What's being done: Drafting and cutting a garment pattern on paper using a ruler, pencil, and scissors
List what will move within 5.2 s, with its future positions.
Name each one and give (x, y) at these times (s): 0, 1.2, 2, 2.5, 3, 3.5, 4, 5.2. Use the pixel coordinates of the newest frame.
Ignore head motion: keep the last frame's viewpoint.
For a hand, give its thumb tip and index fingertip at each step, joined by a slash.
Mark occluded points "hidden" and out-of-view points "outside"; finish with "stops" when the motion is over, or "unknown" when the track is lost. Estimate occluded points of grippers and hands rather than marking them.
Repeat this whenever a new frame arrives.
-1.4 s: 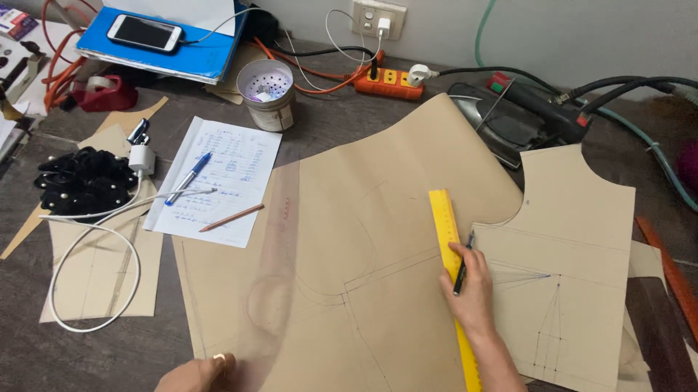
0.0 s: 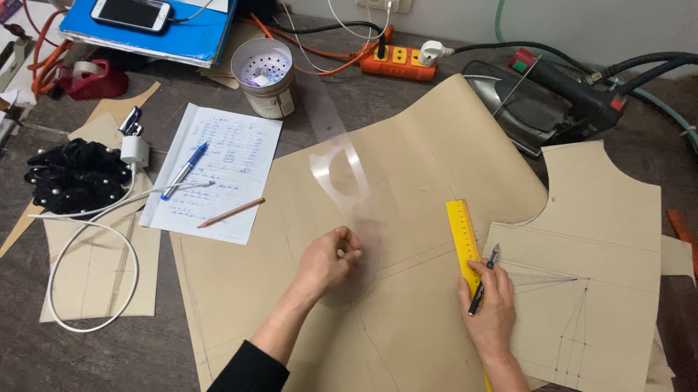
translucent French curve ruler: (339, 174) (344, 203) (361, 168) (354, 168) (354, 162) (355, 164) (354, 163) (344, 176)
black pen: (482, 283) (545, 208) (427, 247) (422, 244) (418, 251) (419, 252) (417, 250) (413, 253)
can with perforated top: (265, 78) (265, 78) (265, 78) (265, 78) (270, 65) (242, 70) (206, 90) (204, 105)
large brown pattern paper sheet: (365, 256) (369, 262) (378, 271) stops
left hand: (353, 256)/(355, 253) (353, 285)/(353, 281) (387, 237)/(381, 232) (341, 220)/(332, 199) (302, 96)/(251, 40) (267, 87)/(216, 35) (225, 106)/(174, 61) (355, 300)/(362, 271)
right hand: (464, 280)/(471, 265) (518, 216)/(551, 193) (404, 250)/(412, 233) (402, 246)/(410, 234) (401, 250)/(406, 243) (403, 250)/(407, 244) (402, 248)/(406, 243) (396, 254)/(399, 243)

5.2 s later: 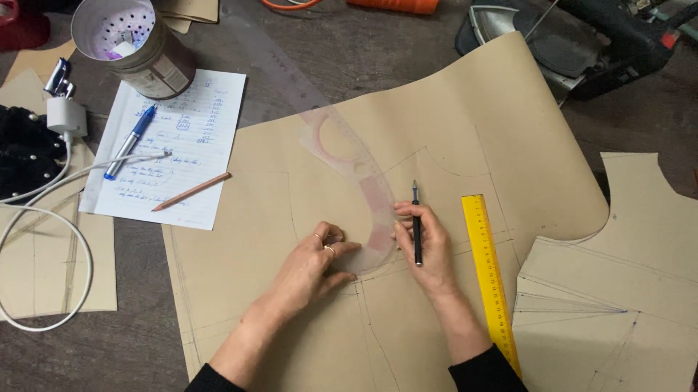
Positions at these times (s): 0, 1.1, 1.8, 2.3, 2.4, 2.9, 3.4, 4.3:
translucent French curve ruler: (334, 136) (324, 133) (327, 128) (333, 125) (336, 125) (350, 125) (332, 129) (317, 132)
black pen: (417, 225) (434, 233) (429, 231) (430, 230) (434, 231) (441, 229) (431, 230) (416, 218)
left hand: (352, 280)/(358, 248) (363, 268)/(367, 237) (358, 265)/(367, 242) (355, 254)/(368, 246) (357, 258)/(365, 250) (367, 264)/(376, 253) (354, 253)/(372, 242) (209, 54)/outside
right hand: (397, 226)/(401, 214) (422, 224)/(412, 221) (410, 228)/(407, 218) (410, 226)/(407, 216) (414, 227)/(411, 217) (418, 224)/(419, 218) (407, 229)/(408, 217) (398, 215)/(394, 212)

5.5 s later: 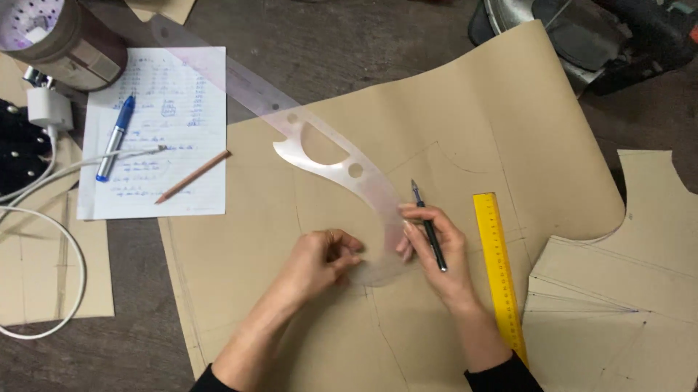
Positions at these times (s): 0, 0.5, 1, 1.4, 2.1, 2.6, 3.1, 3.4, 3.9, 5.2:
translucent French curve ruler: (316, 139) (315, 137) (315, 137) (313, 138) (314, 141) (313, 143) (318, 138) (326, 134) (323, 137) (347, 195)
black pen: (429, 228) (470, 237) (467, 236) (467, 236) (467, 235) (466, 235) (465, 235) (465, 234) (466, 235) (534, 249)
left hand: (357, 262)/(358, 251) (358, 258)/(364, 216) (363, 251)/(375, 214) (366, 250)/(375, 216) (364, 255)/(372, 205) (366, 255)/(372, 207) (362, 251)/(375, 202) (364, 249)/(379, 200) (368, 251)/(378, 202) (394, 232)/(386, 253)
right hand: (406, 224)/(406, 215) (455, 228)/(452, 222) (455, 226)/(449, 225) (454, 226)/(448, 225) (453, 225)/(447, 224) (453, 225)/(446, 225) (452, 224)/(446, 223) (452, 224)/(446, 223) (452, 224)/(445, 224) (506, 237)/(511, 221)

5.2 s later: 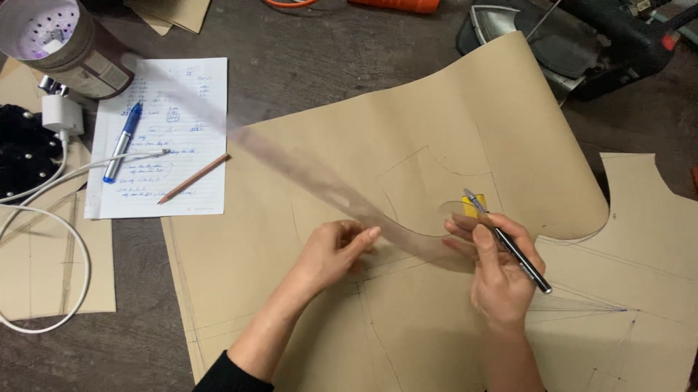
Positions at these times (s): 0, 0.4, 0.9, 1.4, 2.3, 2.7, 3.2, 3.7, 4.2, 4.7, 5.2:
translucent French curve ruler: (333, 194) (304, 188) (255, 219) (247, 213) (253, 197) (251, 201) stops
black pen: (508, 243) (490, 238) (441, 229) (449, 242) (449, 240) (449, 217) (423, 209) stops
left hand: (378, 229)/(372, 250) (353, 239)/(341, 226) (307, 252)/(295, 237) (294, 253)/(282, 230) (302, 240)/(287, 215) (298, 240)/(286, 219) (298, 241)/(284, 218) (299, 241)/(286, 217) (299, 243)/(286, 224) (298, 242)/(287, 224) (295, 244)/(282, 222)
right hand: (482, 232)/(487, 217) (462, 228)/(466, 217) (421, 228)/(422, 213) (436, 236)/(432, 228) (436, 234)/(432, 225) (434, 210)/(429, 198) (409, 205)/(399, 200) stops

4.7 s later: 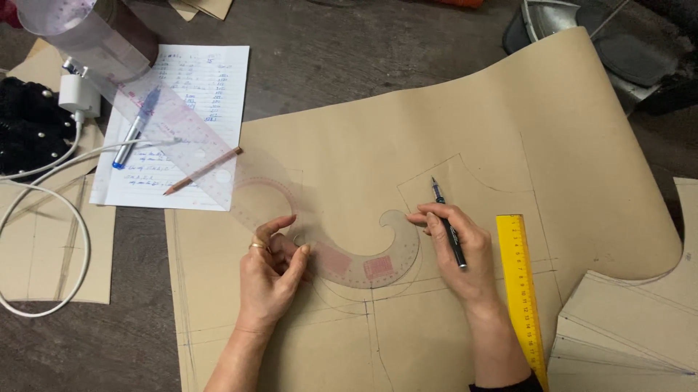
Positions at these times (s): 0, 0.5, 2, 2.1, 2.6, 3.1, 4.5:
translucent French curve ruler: (260, 198) (256, 199) (257, 199) (260, 199) (258, 196) (234, 205) (267, 259)
black pen: (448, 224) (448, 228) (452, 222) (453, 222) (479, 222) (488, 214) (508, 267)
left hand: (304, 248)/(294, 226) (301, 249)/(289, 223) (303, 247)/(291, 221) (304, 248)/(293, 222) (303, 246)/(293, 222) (287, 239)/(272, 219) (276, 333)/(286, 319)
right hand: (430, 219)/(420, 210) (430, 218)/(418, 213) (431, 215)/(420, 209) (432, 215)/(422, 210) (469, 211)/(451, 195) (477, 204)/(467, 191) (494, 254)/(482, 234)

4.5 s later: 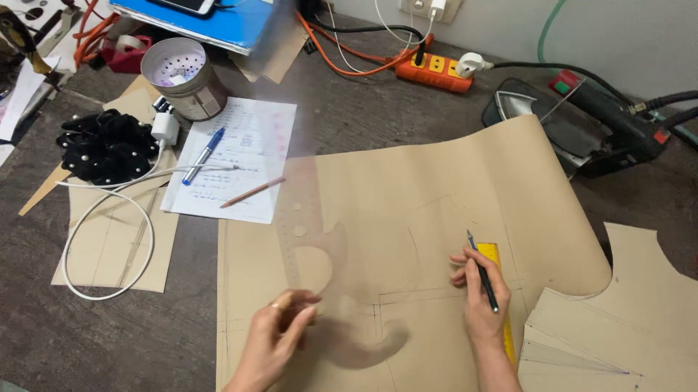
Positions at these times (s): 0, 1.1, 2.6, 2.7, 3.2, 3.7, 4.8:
translucent French curve ruler: (310, 256) (242, 271) (246, 267) (246, 268) (245, 270) (235, 277) (222, 294)
black pen: (483, 273) (472, 312) (469, 314) (468, 313) (460, 307) (463, 314) (382, 372)
left hand: (313, 311)/(319, 303) (214, 302)/(217, 306) (219, 303)/(214, 307) (219, 303)/(214, 306) (222, 305)/(214, 305) (213, 313)/(205, 300) outside/(384, 367)
right hand: (473, 263)/(465, 250) (460, 302)/(451, 290) (456, 304)/(448, 294) (456, 304)/(448, 294) (456, 303)/(450, 288) (453, 306)/(449, 297) outside/(370, 374)

